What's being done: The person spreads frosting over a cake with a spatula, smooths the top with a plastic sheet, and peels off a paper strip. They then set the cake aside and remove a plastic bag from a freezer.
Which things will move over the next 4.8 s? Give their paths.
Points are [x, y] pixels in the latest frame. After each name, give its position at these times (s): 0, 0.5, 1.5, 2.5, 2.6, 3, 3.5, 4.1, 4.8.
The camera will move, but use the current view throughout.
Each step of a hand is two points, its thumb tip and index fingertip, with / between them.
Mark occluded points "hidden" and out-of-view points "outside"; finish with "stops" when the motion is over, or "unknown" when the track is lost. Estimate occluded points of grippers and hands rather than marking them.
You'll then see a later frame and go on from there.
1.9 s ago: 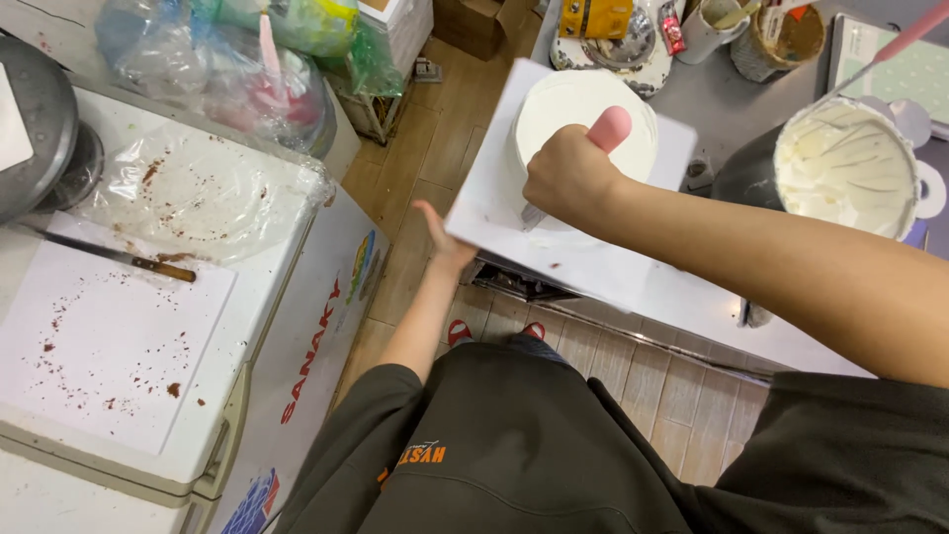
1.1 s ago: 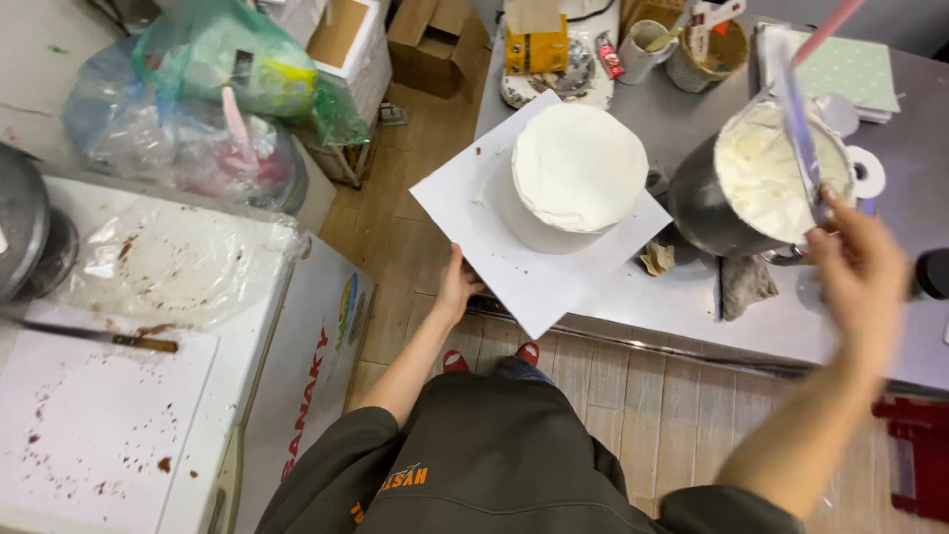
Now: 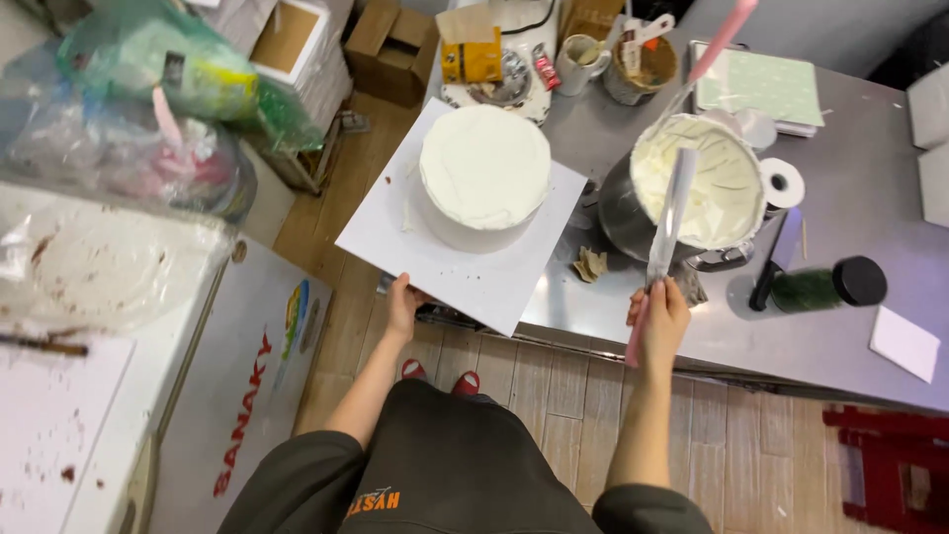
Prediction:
white frosted cake on square board: [480, 178] [484, 178] [459, 188] [474, 205] [478, 204] [480, 199] [487, 189] [480, 175] [467, 170]
pink-handled icing spatula: [660, 260] [633, 319] [514, 233] [577, 219] [569, 217] [564, 219] [615, 215] [509, 228] [482, 222]
left hand: [403, 274]/[422, 270] [458, 301]/[472, 297] [341, 303]/[411, 285] [334, 306]/[413, 284] [346, 304]/[421, 285] [349, 288]/[413, 269] [327, 290]/[391, 267] [368, 291]/[435, 280] [353, 300]/[419, 283]
right hand: [659, 285]/[648, 283] [624, 345]/[618, 350] [546, 277]/[531, 247] [595, 265]/[590, 234] [586, 264]/[582, 235] [583, 266]/[573, 234] [628, 261]/[624, 232] [535, 270]/[521, 249] [515, 260]/[504, 235]

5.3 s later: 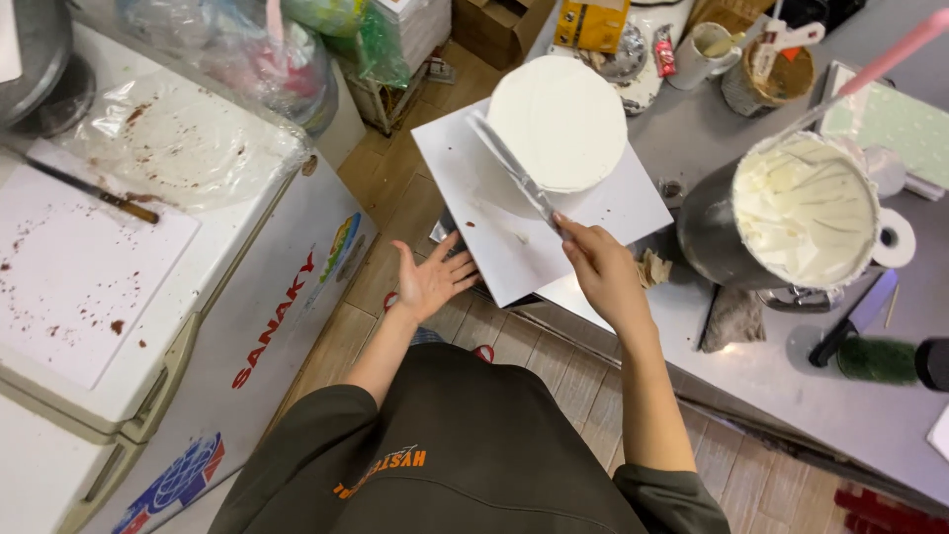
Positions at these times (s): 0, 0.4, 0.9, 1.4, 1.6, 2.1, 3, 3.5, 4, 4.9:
pink-handled icing spatula: [541, 203] [802, 258] [716, 371] [708, 348] [611, 382] [599, 283] [585, 246] stops
clear plastic smoothing sheet: hidden hidden hidden hidden hidden hidden hidden [773, 376] [847, 376] [496, 293]
left hand: [391, 239]/[460, 232] [369, 226]/[437, 209] [403, 229]/[465, 229] [414, 230]/[469, 228] [412, 235]/[465, 233] [414, 255]/[449, 263] [506, 302]/[520, 307] [491, 309]/[507, 310] [489, 274]/[499, 267] [458, 280]/[472, 272]
right hand: [573, 243]/[566, 215] [770, 300]/[798, 276] [691, 412]/[722, 394] [715, 370]/[749, 359] [623, 403]/[649, 383] [606, 285]/[635, 268] [809, 321]/[834, 311] [818, 324]/[863, 297] [876, 351]/[879, 348] [522, 300]/[525, 293]

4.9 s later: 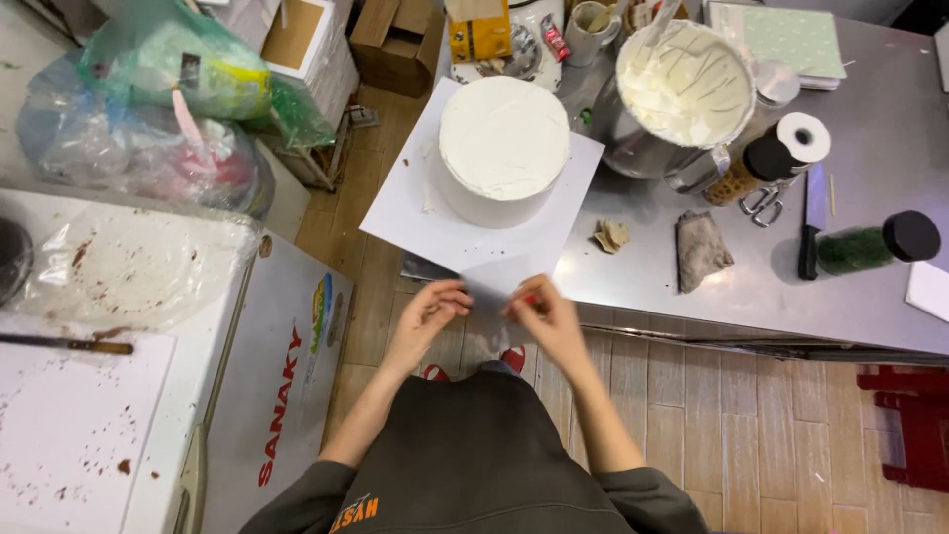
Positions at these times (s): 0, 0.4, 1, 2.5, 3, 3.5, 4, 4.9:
clear plastic smoothing sheet: [492, 304] [537, 324] [751, 307] [715, 276] [738, 275] [750, 263] [706, 241] [624, 217]
crumpled beige paper tissue: [609, 236] [609, 236] [618, 226] [711, 224] [732, 228] [712, 303] [632, 239] [629, 255]
left hand: [454, 305]/[464, 293] [525, 323]/[523, 325] [653, 244]/[656, 235] [725, 240]/[709, 224] [732, 236]/[720, 226] [716, 313]/[681, 318] [631, 268]/[636, 229] [521, 313]/[515, 277]
right hand: [518, 301]/[518, 295] [577, 302]/[561, 315] [812, 296]/[785, 289] [749, 241]/[732, 249] [769, 250]/[748, 260] [854, 222]/[821, 232] [720, 212]/[715, 200] [627, 185]/[614, 170]

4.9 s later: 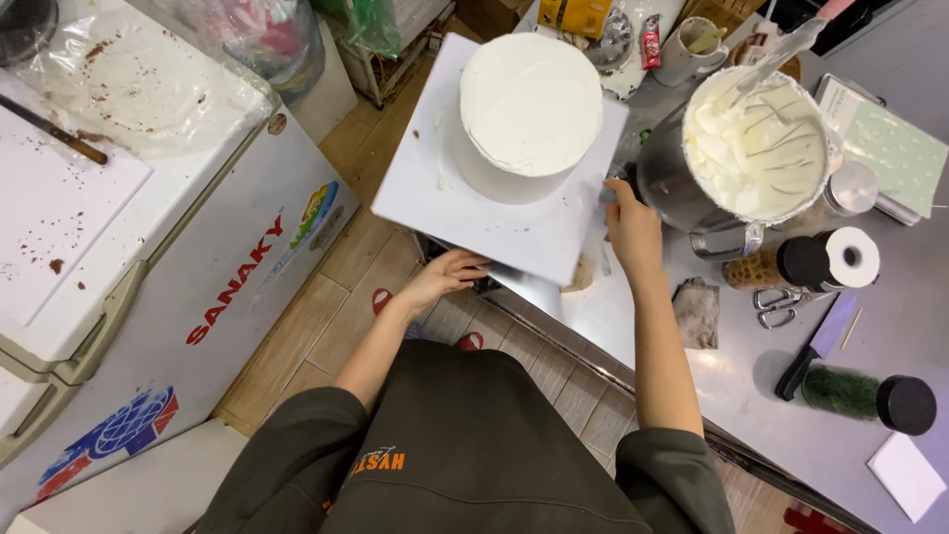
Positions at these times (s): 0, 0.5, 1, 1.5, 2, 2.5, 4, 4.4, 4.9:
white frosted cake on square board: [525, 120] [504, 122] [494, 142] [526, 155] [542, 130] [524, 109] [493, 152] [490, 157] [501, 162]
clear plastic smoothing sheet: [593, 237] [566, 240] [562, 247] [583, 260] [590, 254] [537, 268] [508, 163] [516, 160] [527, 176]
left hand: [458, 282]/[472, 246] [455, 269]/[459, 232] [457, 264]/[462, 237] [388, 213]/[448, 219] [389, 207]/[450, 213] [398, 206]/[450, 211] [393, 242]/[455, 243] [370, 224]/[434, 222] [359, 230]/[427, 224]
right hand: [612, 207]/[607, 186] [584, 211]/[582, 190] [577, 224]/[574, 204] [599, 245]/[597, 225] [609, 233]/[608, 211] [549, 242]/[548, 221] [529, 198]/[504, 180] [558, 140]/[534, 121] [576, 170]/[549, 147]

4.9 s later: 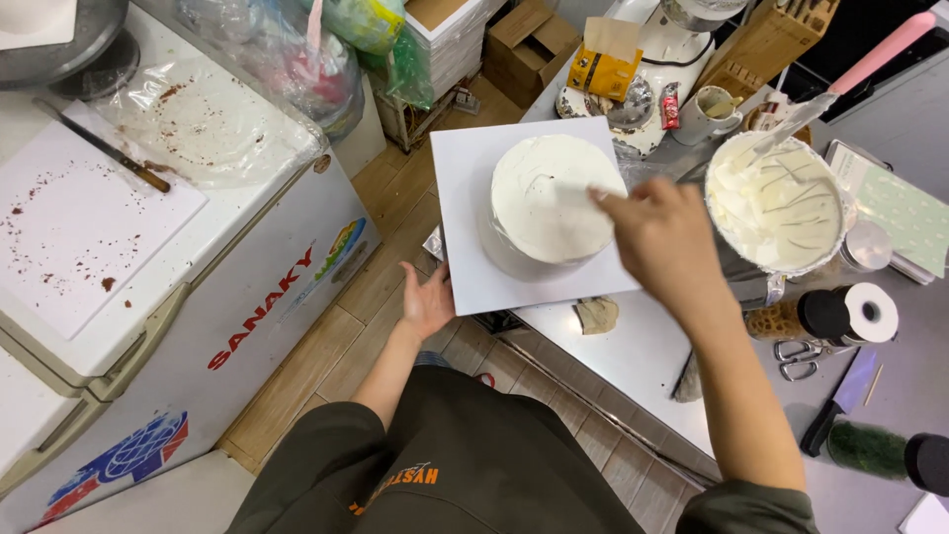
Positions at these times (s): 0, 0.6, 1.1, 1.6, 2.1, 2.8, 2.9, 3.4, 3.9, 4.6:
white frosted cake on square board: [552, 205] [567, 198] [571, 195] [566, 180] [555, 169] [544, 168] [545, 168] [543, 173] [569, 184] [538, 202]
clear plastic smoothing sheet: [575, 218] [594, 186] [612, 190] [618, 177] [663, 227] [575, 205] [551, 204] [518, 169] [577, 180] [565, 186]
left hand: [398, 261]/[460, 257] [414, 264]/[475, 266] [425, 262]/[481, 271] [423, 259]/[478, 267] [392, 261]/[456, 256] [407, 230]/[467, 253] [410, 226]/[469, 254] [400, 210]/[461, 243] [417, 194]/[465, 227] [391, 166]/[447, 184]
right hand: [622, 214]/[598, 193] [607, 165]/[606, 151] [628, 178]/[628, 161] [635, 164]/[641, 146] [686, 208]/[682, 196] [586, 213]/[598, 201] [560, 202]/[574, 193] [523, 178]/[543, 172] [583, 180]/[605, 176] [576, 193]/[600, 185]

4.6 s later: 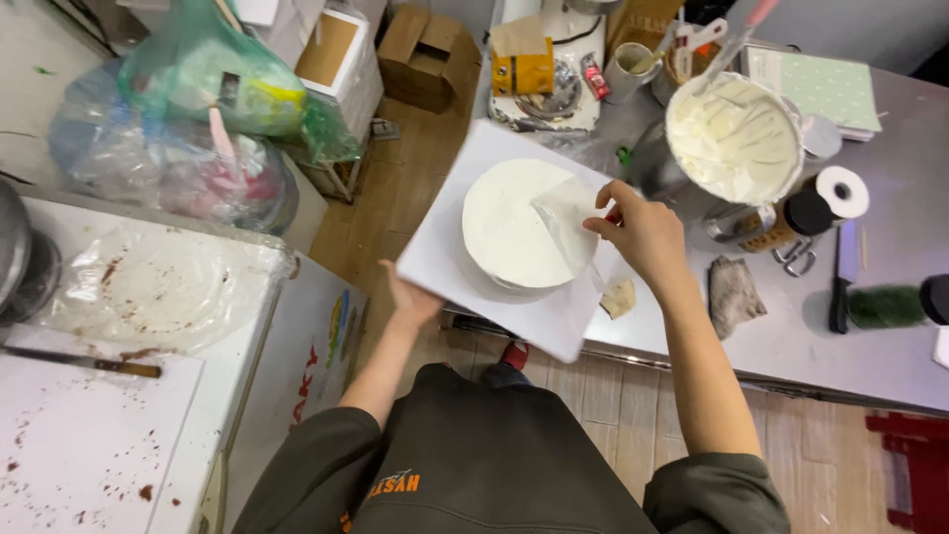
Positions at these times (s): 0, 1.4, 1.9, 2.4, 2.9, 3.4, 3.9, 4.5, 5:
white frosted cake on square board: [526, 227] [561, 209] [551, 199] [548, 192] [541, 193] [538, 194] [532, 201] [524, 200] [518, 204]
clear plastic smoothing sheet: [571, 223] [640, 190] [620, 191] [589, 185] [510, 203] [495, 201] [494, 191] [666, 192] [606, 216]
left hand: [377, 257]/[433, 246] [381, 267]/[454, 263] [395, 281]/[460, 282] [405, 282]/[472, 287] [404, 287]/[470, 286] [402, 294]/[465, 295] [393, 292]/[456, 290] [357, 265]/[408, 256] [386, 261]/[448, 273]
right hand: [585, 225]/[604, 208] [639, 168]/[654, 154] [632, 202]/[648, 190] [602, 186]/[618, 169] [520, 190]/[532, 174] [506, 176]/[517, 162] [507, 170]/[519, 155] [687, 213]/[719, 175] [596, 257]/[604, 230]

